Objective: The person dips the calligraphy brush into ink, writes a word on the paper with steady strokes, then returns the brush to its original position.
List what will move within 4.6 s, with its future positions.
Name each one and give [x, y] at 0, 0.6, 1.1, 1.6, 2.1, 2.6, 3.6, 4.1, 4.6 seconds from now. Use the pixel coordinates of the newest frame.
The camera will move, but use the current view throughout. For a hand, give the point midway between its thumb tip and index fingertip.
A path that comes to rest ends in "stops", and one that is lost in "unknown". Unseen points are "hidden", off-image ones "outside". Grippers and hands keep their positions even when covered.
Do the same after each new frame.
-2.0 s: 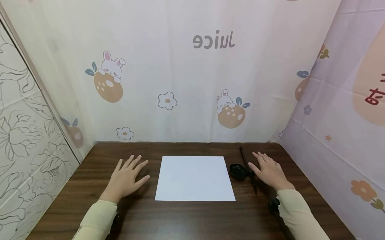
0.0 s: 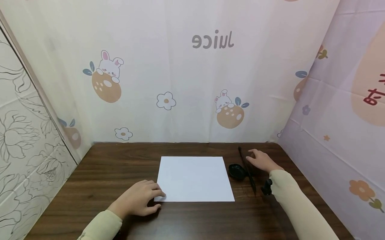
black calligraphy brush: [247, 171] [247, 171] [247, 170] [247, 170] [248, 169] [249, 163] [248, 154] [249, 148] [250, 145]
right hand: [254, 155] [254, 158] [252, 161] [252, 162] [252, 160] [254, 154] [254, 144] [256, 139] [257, 139]

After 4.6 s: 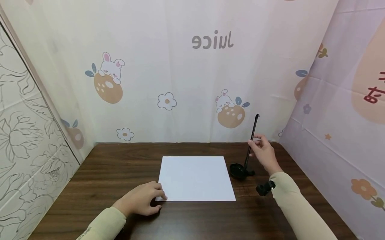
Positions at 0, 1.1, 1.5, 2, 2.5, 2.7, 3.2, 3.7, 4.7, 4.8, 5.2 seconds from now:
black calligraphy brush: [251, 144] [248, 146] [247, 146] [247, 145] [250, 143] [252, 142] [257, 143] [261, 146] [265, 147] [265, 147] [269, 145]
right hand: [257, 138] [254, 141] [253, 141] [253, 141] [257, 138] [259, 137] [266, 138] [271, 142] [276, 143] [276, 143] [279, 141]

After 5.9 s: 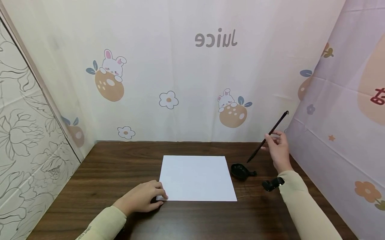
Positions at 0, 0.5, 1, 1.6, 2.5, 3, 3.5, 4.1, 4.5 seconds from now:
black calligraphy brush: [268, 137] [261, 134] [253, 132] [234, 130] [205, 131] [191, 133] [180, 137] [171, 141] [171, 142]
right hand: [275, 134] [268, 131] [259, 130] [241, 128] [211, 128] [196, 131] [184, 135] [174, 141] [174, 143]

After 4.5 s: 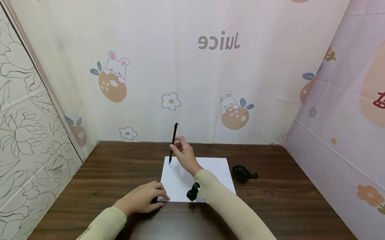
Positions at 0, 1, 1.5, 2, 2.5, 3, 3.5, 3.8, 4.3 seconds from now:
black calligraphy brush: [173, 143] [171, 146] [171, 146] [170, 147] [169, 148] [168, 149] [168, 151] [169, 148] [172, 144]
right hand: [176, 144] [174, 145] [174, 146] [173, 147] [172, 148] [171, 150] [171, 151] [172, 149] [176, 144]

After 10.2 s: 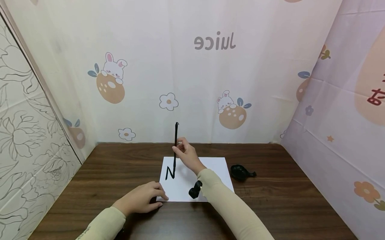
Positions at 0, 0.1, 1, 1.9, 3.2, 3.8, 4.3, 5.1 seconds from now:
black calligraphy brush: [176, 146] [176, 146] [176, 145] [180, 141] [182, 144] [182, 145] [183, 147] [184, 149]
right hand: [179, 146] [179, 146] [179, 143] [184, 140] [185, 143] [186, 144] [186, 145] [187, 148]

